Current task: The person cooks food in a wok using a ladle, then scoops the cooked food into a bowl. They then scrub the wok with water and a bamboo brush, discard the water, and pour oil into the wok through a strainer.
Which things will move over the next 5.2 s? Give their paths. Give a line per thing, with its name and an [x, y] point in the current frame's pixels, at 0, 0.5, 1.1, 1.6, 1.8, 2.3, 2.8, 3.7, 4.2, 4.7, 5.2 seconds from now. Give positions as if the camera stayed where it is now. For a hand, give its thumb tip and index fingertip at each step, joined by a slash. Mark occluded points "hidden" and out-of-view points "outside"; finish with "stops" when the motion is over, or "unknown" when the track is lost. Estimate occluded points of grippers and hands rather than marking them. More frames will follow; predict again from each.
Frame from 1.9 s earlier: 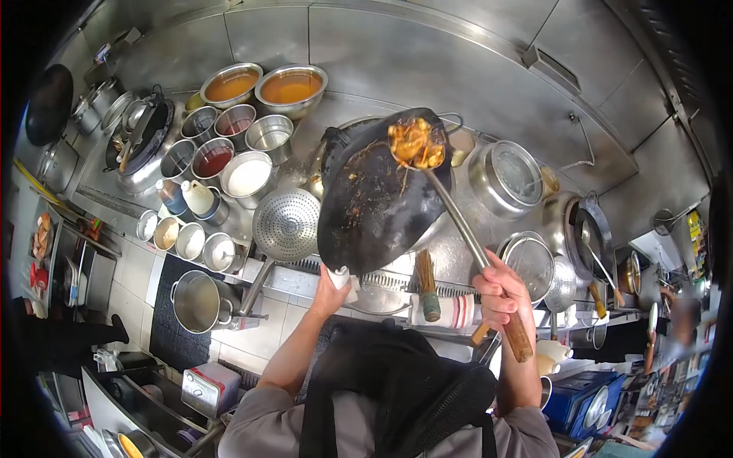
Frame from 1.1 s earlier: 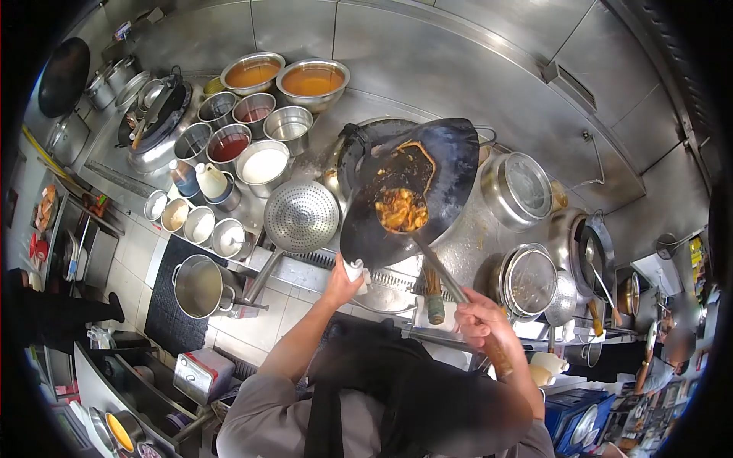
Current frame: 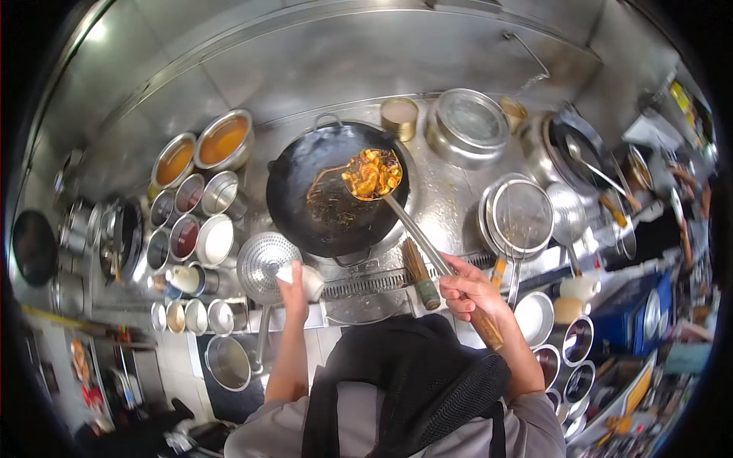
long metal ladle with wooden handle: [418, 235] [446, 327] outside outside outside outside outside outside outside outside outside
folded white cloth: [302, 279] [374, 299] [443, 441] outside outside outside outside outside stops
portion of stir-fried food: [372, 174] [447, 215] outside outside outside outside stops
left hand: [295, 263]/[293, 262] [383, 291]/[381, 274] [447, 449]/[463, 433] outside outside outside outside outside outside stops
right hand: [446, 281]/[436, 254] [438, 389]/[446, 354] outside outside outside outside outside outside outside outside outside

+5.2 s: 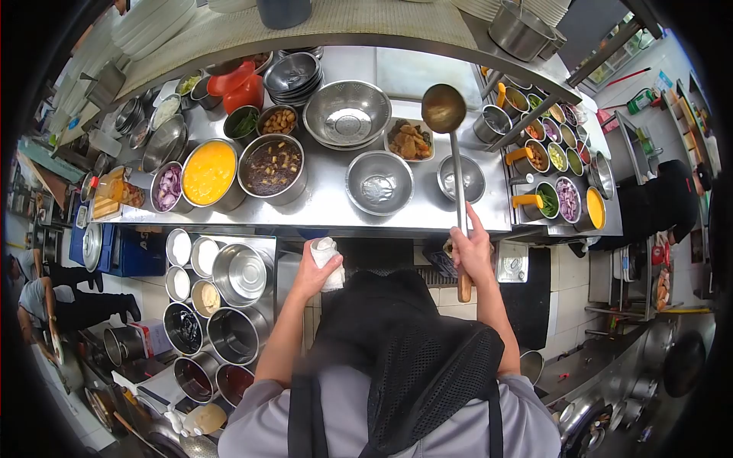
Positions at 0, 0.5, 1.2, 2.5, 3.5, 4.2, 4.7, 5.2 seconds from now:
long metal ladle with wooden handle: [459, 183] [426, 194] outside outside outside outside outside outside
folded white cloth: [328, 262] [316, 307] [425, 452] [443, 442] stops
left hand: [339, 258]/[322, 239] [326, 310]/[311, 289] outside outside outside outside outside outside
right hand: [455, 230]/[465, 205] [478, 246]/[451, 224] outside outside outside outside outside outside

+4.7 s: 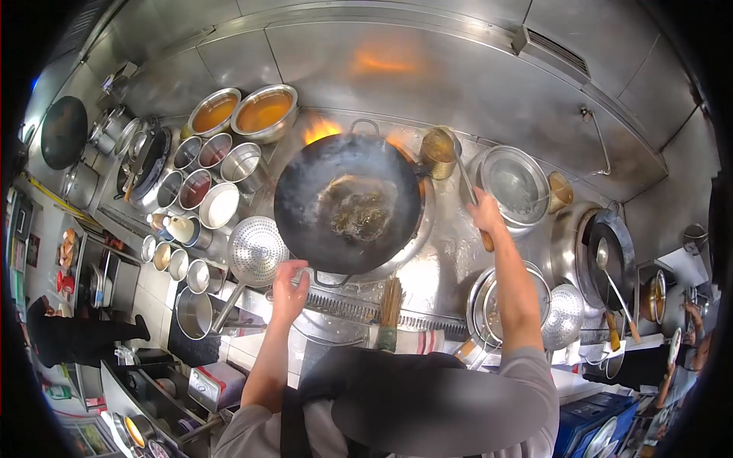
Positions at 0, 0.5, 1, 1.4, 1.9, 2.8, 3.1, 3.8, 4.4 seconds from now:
long metal ladle with wooden handle: [465, 181] [524, 231] [500, 245] [430, 233] [523, 225] [414, 255] [341, 255] [237, 272] [261, 303]
bamboo wok brush: [389, 314] [389, 314] [389, 314] [389, 314] [389, 314] [389, 314] [389, 314] [407, 247] [352, 217]
left hand: [305, 275]/[302, 265] [331, 270]/[333, 265] [338, 227]/[339, 221] [381, 194]/[376, 191] [308, 225]/[305, 212] [336, 290]/[340, 274] [357, 331]/[360, 304] [221, 287]/[216, 281] [246, 304]/[242, 301]
right hand: [472, 201]/[474, 189] [516, 247]/[523, 239] [512, 270]/[512, 265] [449, 279]/[455, 251] [519, 250]/[528, 232] [440, 277]/[430, 273] [356, 272]/[350, 269] [385, 285]/[409, 259] [367, 242]/[361, 217]

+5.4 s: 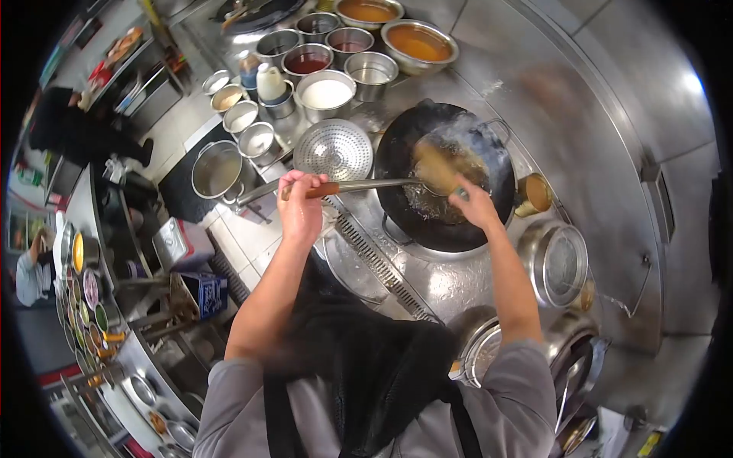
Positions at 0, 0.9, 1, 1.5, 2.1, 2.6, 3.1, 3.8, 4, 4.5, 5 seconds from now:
long metal ladle with wooden handle: [372, 183] [367, 113] [373, 110] [378, 114] [376, 136] [403, 147] [398, 150] [382, 163] [380, 172] [396, 169] [397, 171]
bamboo wok brush: [441, 171] [420, 129] [431, 136] [433, 161] [438, 155] [466, 156] [440, 154] [415, 141] [404, 124] [465, 144] [508, 148]
left hand: [309, 179]/[300, 175] [333, 108]/[324, 104] [346, 121]/[338, 114] [347, 122]/[341, 113] [324, 125]/[323, 122] [338, 157]/[355, 141] [336, 159]/[352, 146] [340, 185]/[352, 178] [339, 178]/[350, 198] [340, 182]/[341, 206] [344, 189]/[342, 196]
right hand: [452, 197]/[458, 173] [438, 191]/[454, 174] [439, 202]/[457, 186] [438, 212]/[455, 206] [446, 212]/[464, 197] [470, 205]/[477, 196] [443, 193]/[447, 193] [431, 191]/[442, 184] [417, 202]/[434, 179] [453, 192]/[476, 180] [504, 195]/[519, 194]

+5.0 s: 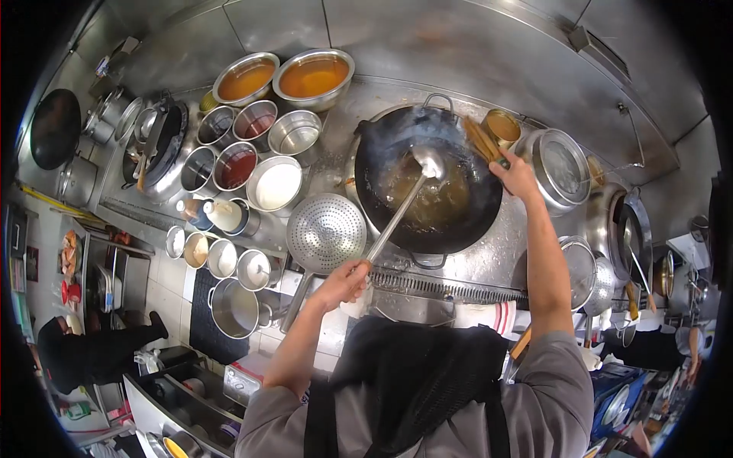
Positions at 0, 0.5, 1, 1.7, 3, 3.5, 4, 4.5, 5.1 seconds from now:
long metal ladle with wooden handle: [396, 218] [404, 215] [405, 218] [424, 226] [423, 224] [409, 223] [416, 227] [419, 224] [414, 238]
bamboo wok brush: [484, 143] [469, 161] [465, 173] [522, 118] [505, 151] [464, 173] [455, 183] [432, 171] [429, 197]
left hand: [367, 266]/[369, 271] [379, 275]/[383, 271] [368, 271]/[363, 254] [375, 286]/[371, 267] [394, 302]/[400, 286] [389, 281]/[382, 268] [386, 279]/[395, 282] [386, 275]/[398, 280] [377, 277]/[395, 285]
right hand: [492, 167]/[501, 153] [473, 186]/[481, 162] [474, 189]/[479, 167] [555, 146]/[548, 113] [518, 183]/[527, 161] [487, 207]/[494, 180] [479, 218]/[485, 188] [462, 200]/[458, 172] [458, 227]/[456, 198]

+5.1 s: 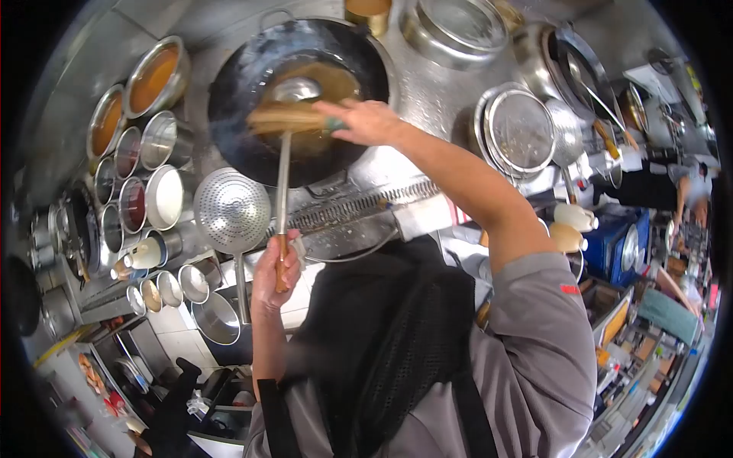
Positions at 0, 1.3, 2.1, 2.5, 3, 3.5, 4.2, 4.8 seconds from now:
long metal ladle with wooden handle: [283, 177] [300, 137] [408, 161] [435, 179] [427, 190] stops
bamboo wok brush: [295, 119] [402, 19] [470, 177] [453, 194] stops
fine mesh strainer with metal handle: [521, 131] [521, 131] [521, 131] [521, 131] [521, 131] [524, 138] [427, 35] [556, 132]
wire skimmer with wooden handle: [513, 133] [513, 133] [513, 133] [513, 133] [513, 133] [513, 133] [513, 133] [507, 115]
left hand: [269, 239]/[295, 235] [283, 250]/[266, 236] [391, 253]/[383, 240] [440, 241]/[433, 245] [428, 257]/[404, 247] [406, 271]/[392, 244] [420, 265]/[415, 241] [479, 215]/[474, 206]
right hand: [337, 135]/[319, 106] [458, 36]/[432, 2] [458, 204]/[470, 196] [443, 223]/[457, 197] [500, 273]/[518, 255] [521, 243]/[515, 238] [484, 157]/[483, 153] [575, 257]/[573, 251]

